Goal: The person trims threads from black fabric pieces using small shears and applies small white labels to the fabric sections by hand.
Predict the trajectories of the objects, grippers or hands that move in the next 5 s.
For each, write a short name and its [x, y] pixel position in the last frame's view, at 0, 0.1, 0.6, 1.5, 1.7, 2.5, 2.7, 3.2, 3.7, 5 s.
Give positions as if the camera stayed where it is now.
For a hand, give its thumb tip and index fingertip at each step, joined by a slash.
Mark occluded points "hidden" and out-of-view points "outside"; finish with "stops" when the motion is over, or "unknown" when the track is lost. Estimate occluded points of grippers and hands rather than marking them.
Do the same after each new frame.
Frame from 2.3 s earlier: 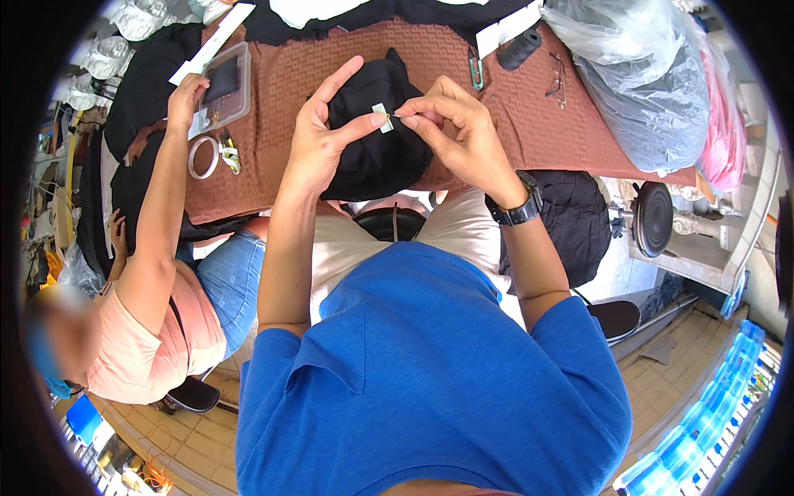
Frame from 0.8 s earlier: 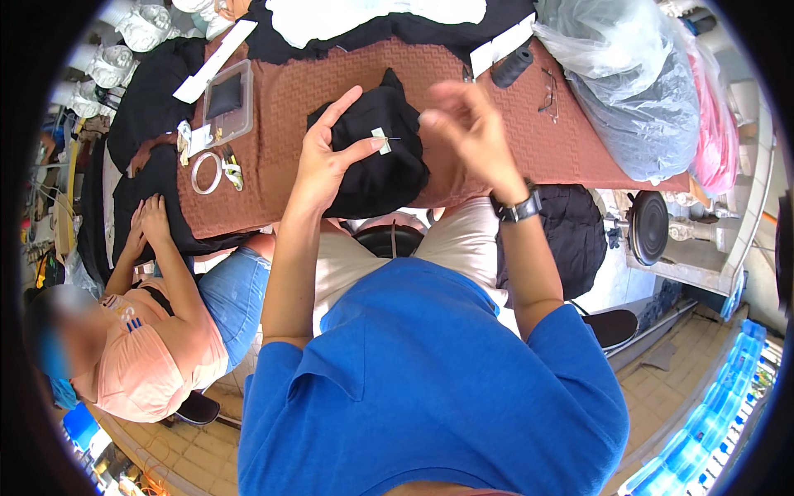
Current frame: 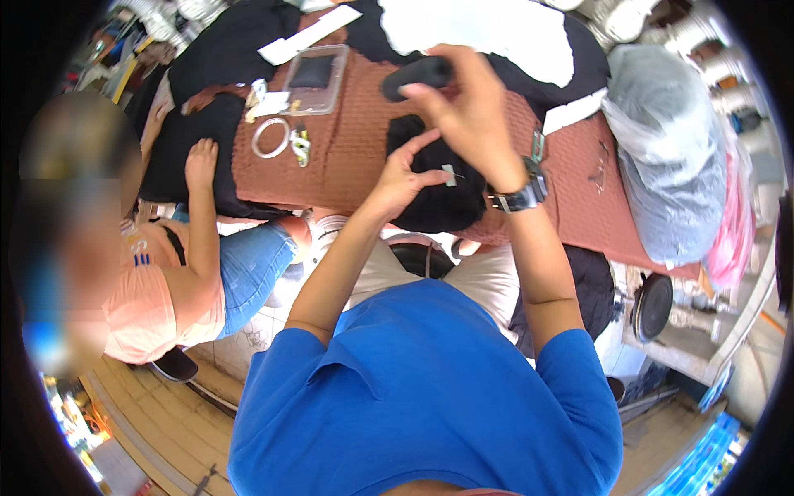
black thread spool: [416, 78] [322, 97] [248, 124] [379, 47] stops
sewing needle: [457, 176] hidden hidden hidden hidden hidden [482, 175] [470, 167] [468, 168] [467, 175]
black garment with small white label: [439, 186] [442, 196] [448, 156] [446, 177] stops
left hand: [446, 181]/[441, 136] [446, 168]/[441, 136] [447, 179]/[435, 136] [468, 168]/[459, 118] [465, 172]/[456, 122] [457, 170]/[450, 119] [467, 171]/[459, 118] [471, 173]/[463, 118] [471, 173]/[463, 118] [471, 181]/[466, 126]
right hand: [411, 94]/[430, 58] [326, 111]/[328, 73] [255, 141]/[242, 111] [482, 168]/[481, 165] [524, 162]/[524, 159] [605, 224]/[618, 204] [507, 183]/[504, 173] [490, 181]/[488, 169] [489, 182]/[487, 168] [483, 184]/[482, 175]

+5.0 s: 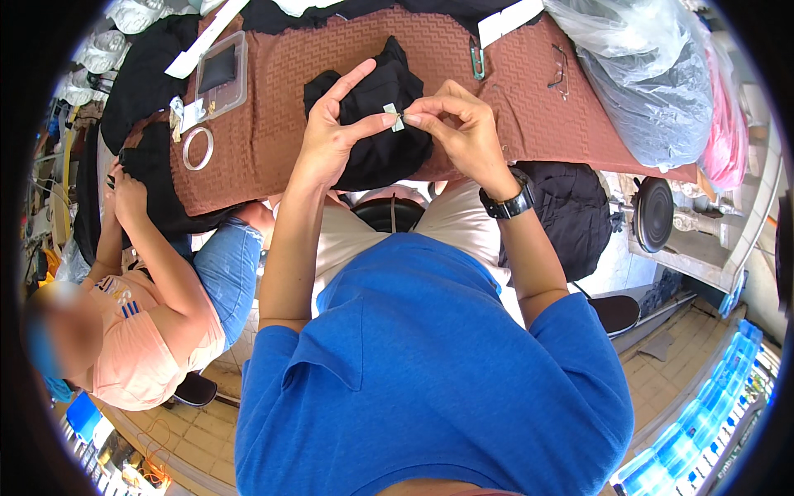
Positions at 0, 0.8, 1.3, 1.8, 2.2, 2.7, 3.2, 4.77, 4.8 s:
left hand: [395, 121]/[376, 65] [391, 114]/[369, 64] [381, 117]/[357, 67] [391, 115]/[370, 63] [392, 116]/[373, 63] [393, 117]/[373, 63] [397, 121]/[380, 67] [395, 112]/[373, 57] [394, 112]/[371, 57]
right hand: [411, 120]/[408, 111] [406, 114]/[404, 106] [627, 114]/[621, 91] [424, 116]/[418, 107] [420, 119]/[411, 105] [420, 117]/[410, 106] [416, 118]/[410, 111] [426, 115]/[425, 106] [423, 117]/[420, 108]

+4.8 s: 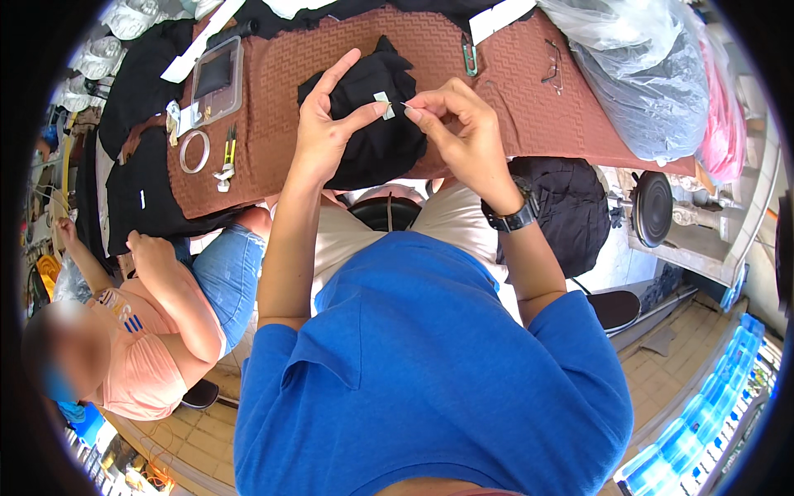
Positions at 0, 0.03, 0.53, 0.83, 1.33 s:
right hand: [417, 111]/[415, 102] [414, 113]/[411, 104] [407, 118]/[400, 105] [408, 118]/[401, 106] [401, 121]/[403, 108]

